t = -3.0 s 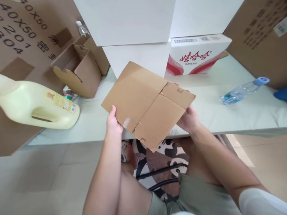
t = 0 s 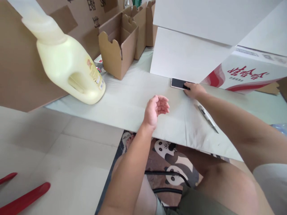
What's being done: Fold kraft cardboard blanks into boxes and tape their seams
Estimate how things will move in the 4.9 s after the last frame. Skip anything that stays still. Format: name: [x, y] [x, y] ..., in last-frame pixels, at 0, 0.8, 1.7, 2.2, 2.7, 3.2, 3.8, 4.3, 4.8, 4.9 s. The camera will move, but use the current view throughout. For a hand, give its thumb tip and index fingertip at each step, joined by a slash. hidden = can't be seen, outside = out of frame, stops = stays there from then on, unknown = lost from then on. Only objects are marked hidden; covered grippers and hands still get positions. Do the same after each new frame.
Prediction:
kraft cardboard box: [118, 48] [117, 48] [174, 114] [171, 106] [173, 107] [174, 112] [161, 106] [170, 89] [180, 106] [181, 107]
left hand: [156, 95]/[166, 102] [132, 92]/[144, 99] [114, 91]/[123, 88] [145, 94]/[155, 87] [163, 86]/[157, 90] [166, 91]/[157, 83] [151, 88]/[149, 86] [152, 91]/[160, 100] [173, 116]/[166, 129] [169, 114]/[165, 124]

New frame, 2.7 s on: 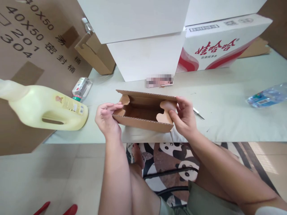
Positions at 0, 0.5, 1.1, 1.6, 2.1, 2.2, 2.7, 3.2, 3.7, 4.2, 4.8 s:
kraft cardboard box: [146, 111] [149, 114] [146, 110] [144, 94] [158, 107] [158, 108] [148, 114] [145, 114] [149, 111] [148, 110] [145, 111]
white utility knife: [197, 113] [197, 113] [197, 113] [197, 113] [197, 113] [197, 113] [197, 113] [183, 106] [212, 111] [189, 132] [233, 123]
left hand: [101, 108]/[112, 106] [118, 106]/[115, 98] [112, 104]/[112, 102] [118, 104]/[134, 107] [146, 120]/[146, 134] [145, 119]/[145, 129] [133, 109]/[130, 100] [130, 109]/[128, 100] [134, 108]/[131, 100] [136, 108]/[132, 100] [129, 109]/[125, 100]
right hand: [171, 111]/[174, 98] [177, 114]/[172, 108] [180, 106]/[175, 102] [168, 127]/[165, 105] [179, 115]/[171, 106] [174, 115]/[169, 106] [161, 120]/[153, 109] [184, 112]/[182, 109] [190, 108]/[193, 107] [172, 125]/[170, 130] [211, 113]/[210, 115]

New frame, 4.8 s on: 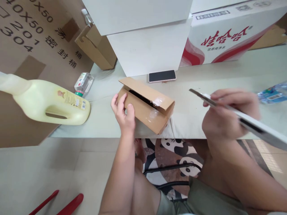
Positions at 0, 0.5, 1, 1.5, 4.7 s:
kraft cardboard box: [146, 105] [139, 109] [158, 102] [154, 102] [160, 129]
white utility knife: [240, 118] [185, 107] [184, 103] stops
left hand: [129, 104]/[126, 95] [121, 106]/[118, 98] [117, 104]/[124, 103] [130, 106]/[127, 105] [135, 108]/[134, 107]
right hand: [216, 107]/[215, 110] [184, 108]/[178, 104] [172, 117]/[168, 115] [166, 124]/[168, 114] [184, 98]/[180, 102]

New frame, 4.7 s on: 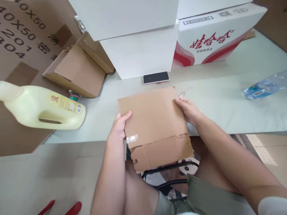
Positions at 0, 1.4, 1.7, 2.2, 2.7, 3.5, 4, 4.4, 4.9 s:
kraft cardboard box: [77, 72] [77, 72] [77, 72] [81, 77] [114, 91] [133, 118] [140, 121] [144, 120] [133, 107]
left hand: [129, 109]/[129, 109] [108, 103]/[119, 106] [88, 114]/[98, 116] [78, 117]/[85, 119] [65, 128]/[76, 127] [106, 105]/[102, 97] [119, 104]/[117, 95] [121, 106]/[125, 100] [101, 109]/[102, 99]
right hand: [175, 98]/[173, 102] [275, 32]/[286, 22] [155, 71]/[154, 65] [73, 90]/[53, 78] [108, 105]/[114, 104] [159, 120]/[157, 106] [161, 128]/[149, 122] [159, 129]/[148, 125] [165, 111]/[157, 107]

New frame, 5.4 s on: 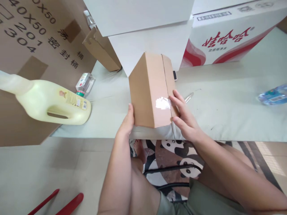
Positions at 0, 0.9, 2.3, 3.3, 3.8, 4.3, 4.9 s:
kraft cardboard box: [152, 91] [146, 115] [146, 114] [148, 115] [147, 114] [148, 115] [135, 115]
white utility knife: [188, 98] [188, 98] [200, 142] [184, 149] [185, 148] [217, 105] [193, 94]
left hand: [130, 102]/[143, 107] [129, 103]/[125, 96] [125, 105]/[123, 99] [126, 105]/[124, 100] [126, 105]/[125, 100] [122, 104]/[122, 100] [105, 104]/[107, 100]
right hand: [172, 118]/[169, 96] [174, 107]/[164, 106] [192, 142]/[181, 145] [179, 148]/[169, 152] [182, 146]/[175, 151] [236, 127]/[207, 113] [178, 109]/[177, 106]

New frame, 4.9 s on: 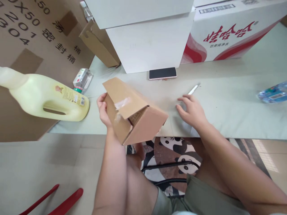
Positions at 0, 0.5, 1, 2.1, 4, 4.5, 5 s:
kraft cardboard box: [133, 112] [140, 100] [151, 99] [151, 95] [165, 142] [186, 147] [180, 113]
right hand: [177, 106]/[176, 103] [168, 116]/[168, 99] [169, 118]/[173, 100] [172, 108]/[177, 99] [184, 120]/[183, 115] [201, 114]/[196, 113] [258, 85]/[215, 99]

